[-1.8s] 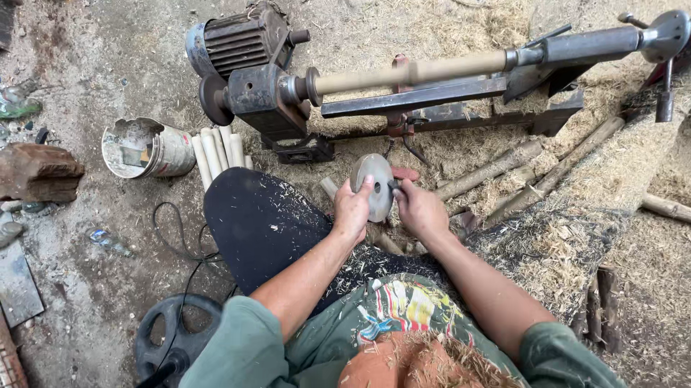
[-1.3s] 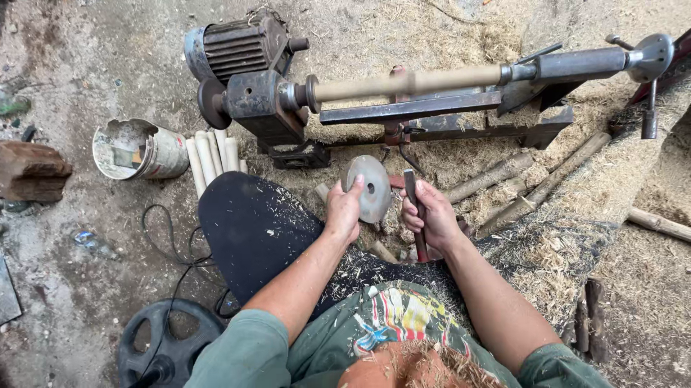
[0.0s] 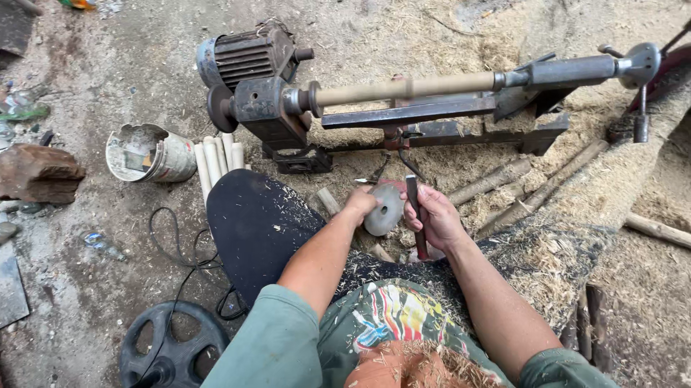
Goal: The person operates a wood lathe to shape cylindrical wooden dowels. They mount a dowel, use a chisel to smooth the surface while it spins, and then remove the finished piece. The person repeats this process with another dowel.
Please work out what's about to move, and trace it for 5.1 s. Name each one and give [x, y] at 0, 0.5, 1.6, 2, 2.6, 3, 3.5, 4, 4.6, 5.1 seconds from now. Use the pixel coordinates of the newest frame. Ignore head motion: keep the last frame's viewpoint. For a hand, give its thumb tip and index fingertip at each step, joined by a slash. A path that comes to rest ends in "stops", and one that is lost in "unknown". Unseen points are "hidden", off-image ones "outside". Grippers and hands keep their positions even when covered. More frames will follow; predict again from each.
round grey sharpening stone disc: [384, 209] [369, 200] stops
flat chisel with dark red handle: [417, 217] [416, 216] [419, 212] [434, 209] [494, 143] [496, 134] [491, 135] [481, 136] [451, 140] [430, 141]
left hand: [383, 198]/[385, 188] [382, 161]/[410, 178] [403, 163]/[426, 180] [435, 173]/[444, 180] [485, 116]/[495, 133] [489, 112]/[499, 129] [487, 111]/[495, 130] [477, 113]/[485, 132] [447, 119]/[455, 137] [429, 118]/[435, 137]
right hand: [421, 188]/[405, 196] [417, 187]/[407, 196] [417, 185]/[405, 193] [430, 182]/[429, 183] [499, 130]/[494, 142] [503, 123]/[495, 132] [501, 121]/[489, 127] [489, 126]/[475, 131] [455, 134]/[441, 140] [433, 137]/[421, 146]

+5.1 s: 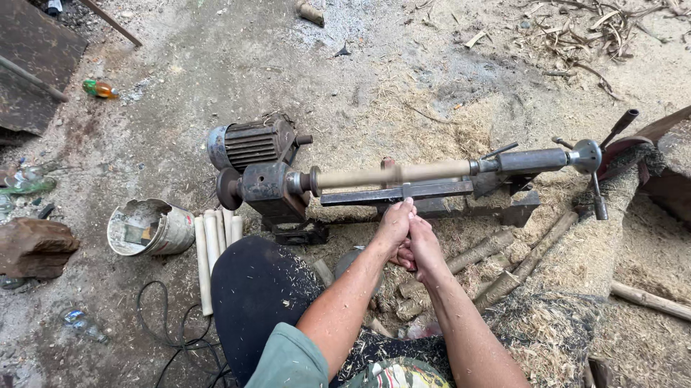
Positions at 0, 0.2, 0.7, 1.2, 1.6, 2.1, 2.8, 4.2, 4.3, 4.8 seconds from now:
flat chisel with dark red handle: [409, 218] [406, 217] [404, 217] [405, 220] [395, 218] [391, 222] [243, 303] [421, 240] [419, 240] [413, 241]
left hand: [408, 197]/[414, 214] [403, 199]/[410, 214] [402, 200]/[409, 216] [403, 200]/[409, 216] [395, 198]/[401, 214] [390, 202]/[394, 229] outside outside outside [162, 362]/[172, 363]
right hand: [412, 215]/[402, 223] [410, 216]/[400, 220] [406, 213]/[396, 223] [405, 213]/[394, 222] [397, 214]/[387, 224] [390, 211]/[385, 227] [239, 297]/[240, 309] [424, 231]/[414, 242] [424, 231]/[413, 242] [417, 233]/[400, 240]

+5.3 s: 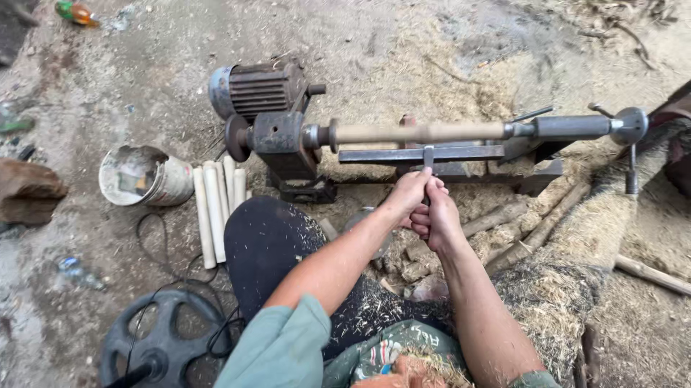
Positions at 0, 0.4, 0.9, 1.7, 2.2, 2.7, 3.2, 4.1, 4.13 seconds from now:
flat chisel with dark red handle: [428, 188] [424, 182] [419, 179] [408, 179] [393, 179] [372, 186] [351, 185] [373, 185] [375, 184]
left hand: [426, 165]/[436, 185] [420, 164]/[430, 183] [418, 162]/[427, 181] [407, 160]/[415, 177] [394, 161]/[402, 177] [372, 166]/[380, 181] [352, 167]/[361, 178] [372, 166]/[382, 181] [375, 166]/[384, 181]
right hand: [432, 178]/[421, 192] [428, 177]/[415, 184] [426, 174]/[410, 183] [413, 174]/[400, 185] [401, 174]/[387, 183] [376, 179]/[363, 189] [355, 177]/[343, 190] [376, 177]/[362, 190] [379, 176]/[365, 190]

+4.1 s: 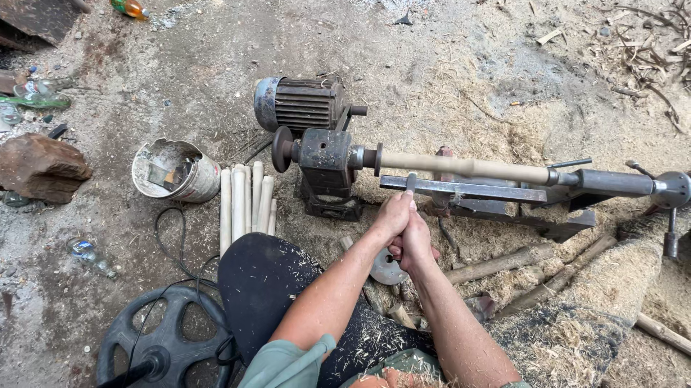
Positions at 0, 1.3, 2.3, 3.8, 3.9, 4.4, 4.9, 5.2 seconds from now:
flat chisel with dark red handle: [405, 209] [389, 208] [385, 208] [401, 210] [408, 210] [402, 211] [381, 207] [378, 204]
left hand: [406, 192]/[413, 208] [391, 190]/[396, 207] [387, 189]/[393, 204] [405, 192]/[408, 208] [412, 193]/[415, 210] [404, 192]/[410, 208] [384, 191]/[389, 205] [379, 190]/[387, 202]
right hand: [412, 203]/[396, 214] [395, 202]/[380, 213] [388, 202]/[374, 213] [407, 203]/[392, 216] [414, 204]/[398, 217] [407, 204]/[393, 216] [386, 200]/[373, 212] [383, 201]/[370, 213]

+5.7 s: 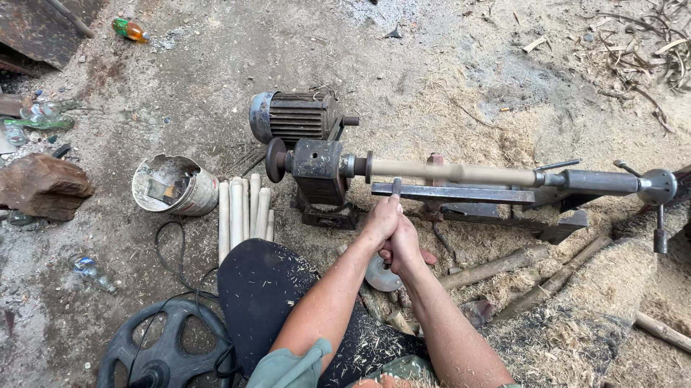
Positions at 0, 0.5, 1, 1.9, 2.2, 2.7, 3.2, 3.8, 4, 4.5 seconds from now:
flat chisel with dark red handle: [392, 212] [418, 215] [443, 216] [437, 215] [427, 214] [447, 216] stops
left hand: [395, 196]/[400, 211] [421, 199]/[426, 215] [445, 198]/[447, 217] [437, 198]/[443, 213] [427, 198]/[431, 211] [447, 198]/[452, 216] stops
right hand: [399, 207]/[385, 219] [425, 211]/[411, 220] [451, 211]/[435, 222] [444, 211]/[429, 223] [435, 211]/[422, 221] [456, 209]/[440, 224] stops

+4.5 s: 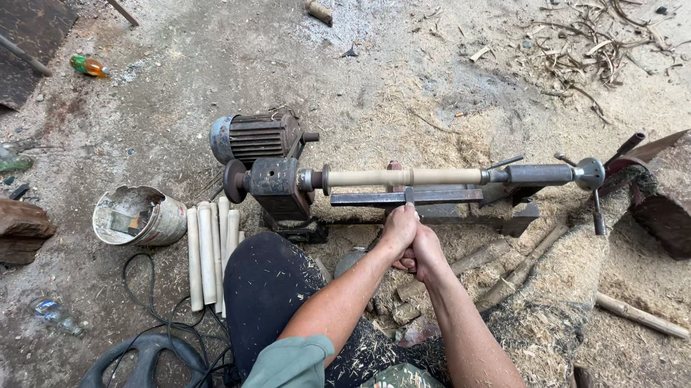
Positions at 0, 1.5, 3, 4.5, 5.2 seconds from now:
flat chisel with dark red handle: [409, 221] [413, 222] [394, 220] [415, 222] [388, 221]
left hand: [409, 205]/[417, 219] [411, 203]/[418, 219] [393, 203]/[401, 216] [413, 204]/[420, 221] [388, 204]/[395, 220]
right hand: [414, 214]/[400, 233] [418, 216]/[405, 232] [400, 212]/[387, 228] [421, 215]/[407, 232] [389, 217]/[378, 231]

